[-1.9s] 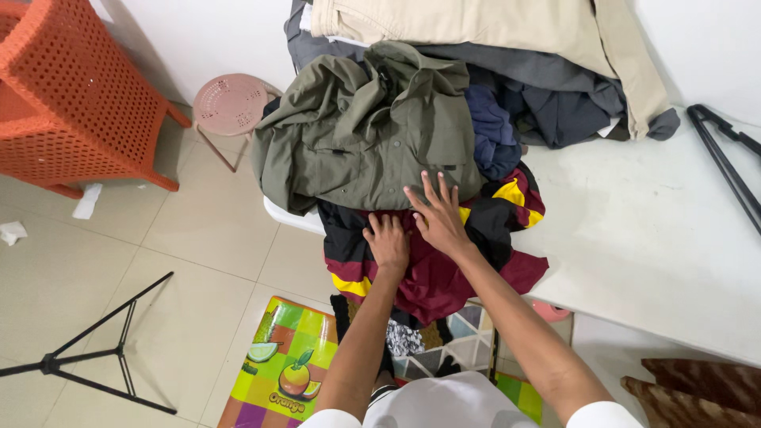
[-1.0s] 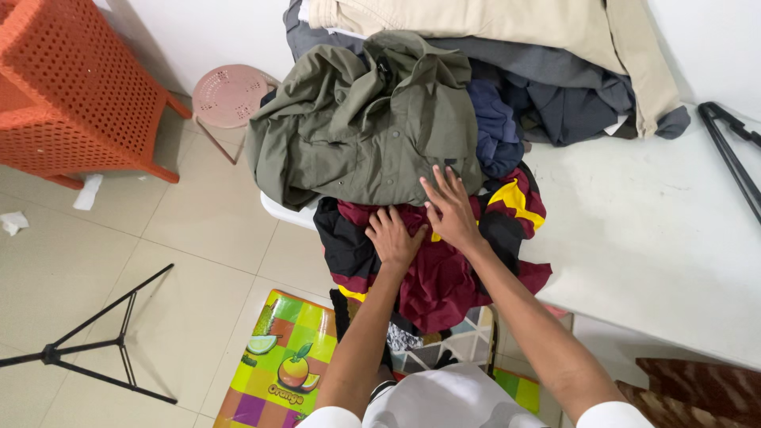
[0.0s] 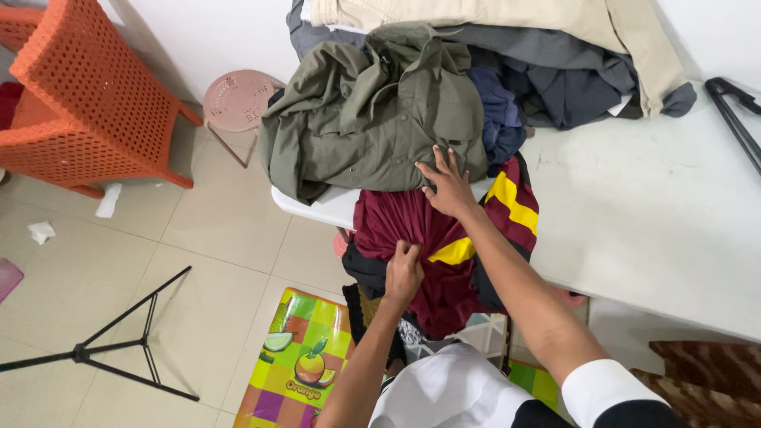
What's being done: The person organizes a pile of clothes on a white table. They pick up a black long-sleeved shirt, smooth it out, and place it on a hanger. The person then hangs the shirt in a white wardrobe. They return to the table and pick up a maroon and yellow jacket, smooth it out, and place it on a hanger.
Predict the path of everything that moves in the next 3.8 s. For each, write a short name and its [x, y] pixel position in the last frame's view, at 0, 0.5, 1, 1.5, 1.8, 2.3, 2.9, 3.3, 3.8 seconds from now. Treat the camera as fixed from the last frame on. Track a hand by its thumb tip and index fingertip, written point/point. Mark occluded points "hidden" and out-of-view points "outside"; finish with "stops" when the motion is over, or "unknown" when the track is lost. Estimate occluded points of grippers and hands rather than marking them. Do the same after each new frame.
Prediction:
maroon, black and yellow track jacket: [434, 244] [440, 263] [466, 286] [458, 291] [453, 297] [485, 328] [556, 422] [586, 400] [593, 377]
left hand: [415, 256]/[418, 244] [423, 269]/[423, 255] [443, 307]/[442, 294] [436, 321]/[433, 306] [446, 325]/[445, 311] [484, 353]/[487, 340] [536, 360]/[527, 339] [563, 410]/[540, 356] [575, 388]/[551, 341]
right hand: [427, 191]/[418, 165] [454, 256]/[453, 242] [490, 266]/[504, 237] [535, 289]/[541, 279] [509, 316]/[514, 305] [540, 350]/[532, 344] [588, 401]/[577, 383] [659, 374]/[662, 358] [669, 391]/[679, 377]

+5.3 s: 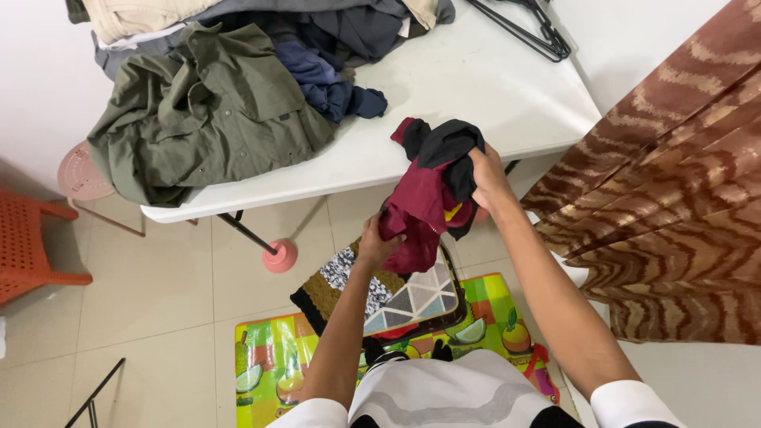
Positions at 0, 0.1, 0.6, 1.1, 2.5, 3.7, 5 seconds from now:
maroon, black and yellow track jacket: [428, 194] [435, 192] [430, 212] [408, 205] [458, 131] [435, 65] [434, 95]
left hand: [402, 239]/[380, 210] [398, 236]/[386, 216] [400, 191]/[405, 188] [391, 200]/[378, 166] [406, 107]/[399, 100] [390, 16]/[365, 1] [482, 125]/[477, 96]
right hand: [466, 142]/[454, 138] [478, 138]/[465, 137] [467, 182]/[458, 152] [418, 190]/[414, 177] [524, 88]/[520, 88] outside [530, 112]/[539, 117]

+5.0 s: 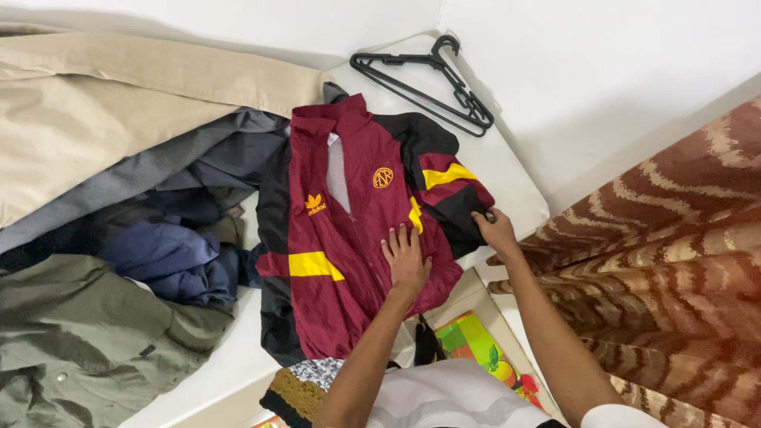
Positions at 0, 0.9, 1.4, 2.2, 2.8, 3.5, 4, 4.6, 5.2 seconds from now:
maroon, black and yellow track jacket: [363, 226] [359, 231] [359, 226] [363, 233] [369, 233] [369, 229] [370, 230] [368, 235] [376, 237]
left hand: [430, 259]/[413, 226] [380, 247]/[372, 224] [408, 239]/[382, 216] [396, 236]/[394, 239] [433, 247]/[410, 227] [432, 247]/[409, 226] [437, 252]/[414, 229] [436, 261]/[419, 233] [434, 264]/[419, 241]
right hand: [475, 214]/[485, 211] [427, 203]/[430, 194] [456, 192]/[464, 182] [466, 244]/[470, 222] [505, 203]/[516, 176] [470, 245]/[475, 217] [500, 229]/[506, 211] [509, 228]/[528, 209] [481, 236]/[495, 211]

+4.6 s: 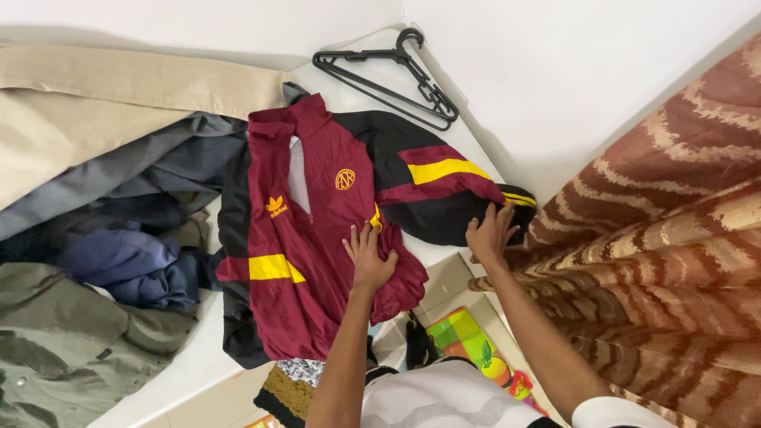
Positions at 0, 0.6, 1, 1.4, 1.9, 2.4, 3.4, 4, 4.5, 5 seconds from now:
maroon, black and yellow track jacket: [327, 228] [333, 230] [339, 231] [333, 224] [334, 217] [345, 215] [351, 203] [346, 204] [357, 208] [331, 219]
left hand: [394, 254]/[377, 225] [391, 256]/[377, 234] [324, 253]/[321, 243] [227, 295]/[216, 290] [276, 271]/[267, 268] [257, 268]/[244, 261] [238, 258]/[230, 259] [259, 259]/[253, 247] [279, 290]/[284, 283] [198, 294]/[185, 286]
right hand: [470, 219]/[488, 200] [439, 227]/[453, 202] [406, 242]/[407, 214] [355, 233]/[355, 214] [309, 261]/[315, 239] [327, 235]/[340, 210] [299, 257]/[304, 223] [265, 244]/[229, 228] [263, 209]/[249, 204] [203, 259]/[162, 244]

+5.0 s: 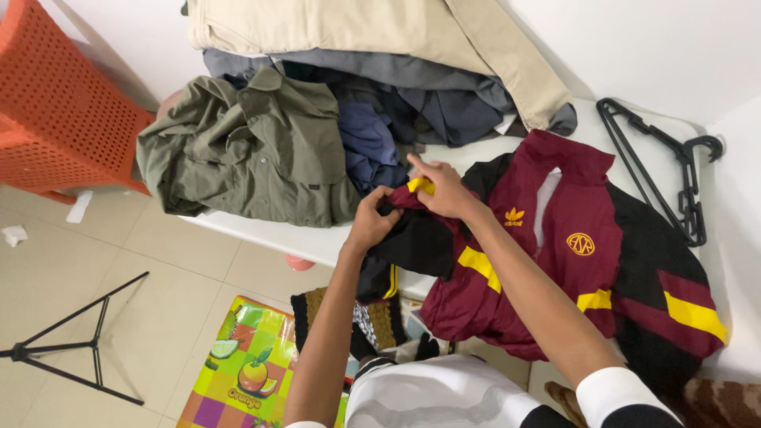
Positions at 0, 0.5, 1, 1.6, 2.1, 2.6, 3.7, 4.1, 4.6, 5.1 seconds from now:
maroon, black and yellow track jacket: [541, 252] [532, 244] [516, 239] [509, 237] [514, 238] [517, 237] [518, 245] [517, 249] [528, 263] [528, 267]
left hand: [401, 211]/[398, 198] [353, 220]/[354, 214] [333, 190]/[330, 185] [285, 187]/[276, 172] [275, 205]/[268, 196] [293, 243]/[286, 231] [301, 199]/[283, 175] [344, 204]/[334, 180] [459, 272]/[463, 244] [456, 256]/[445, 224]
right hand: [419, 192]/[410, 159] [401, 154]/[396, 150] [374, 155]/[373, 148] [371, 154]/[374, 147] [367, 150]/[365, 144] [376, 135]/[376, 133] [370, 154]/[373, 151] [468, 196]/[477, 187] [582, 276]/[602, 267] [592, 305]/[627, 299]

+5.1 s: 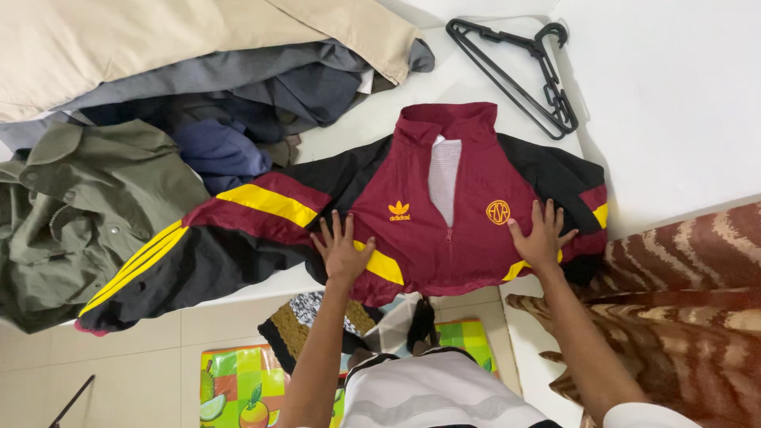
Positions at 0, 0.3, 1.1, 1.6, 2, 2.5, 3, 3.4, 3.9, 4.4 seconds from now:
maroon, black and yellow track jacket: [442, 216] [433, 218] [433, 214] [420, 213] [420, 217] [432, 211] [441, 197] [439, 195] [444, 195] [447, 195]
left hand: [373, 240]/[349, 214] [373, 239]/[368, 214] [350, 208]/[345, 187] [320, 191]/[301, 164] [368, 197]/[365, 171] [404, 166]/[378, 139] [409, 152]/[380, 126] [408, 143]/[379, 117] [425, 142]/[425, 124] [448, 123]/[436, 110]
right hand: [511, 224]/[538, 202] [456, 226]/[472, 202] [390, 214]/[399, 190] [398, 191]/[411, 179] [401, 193]/[410, 177] [465, 158]/[472, 142] [460, 136]/[460, 131] [451, 132]/[454, 127] [484, 113]/[480, 112] [573, 111]/[582, 105]

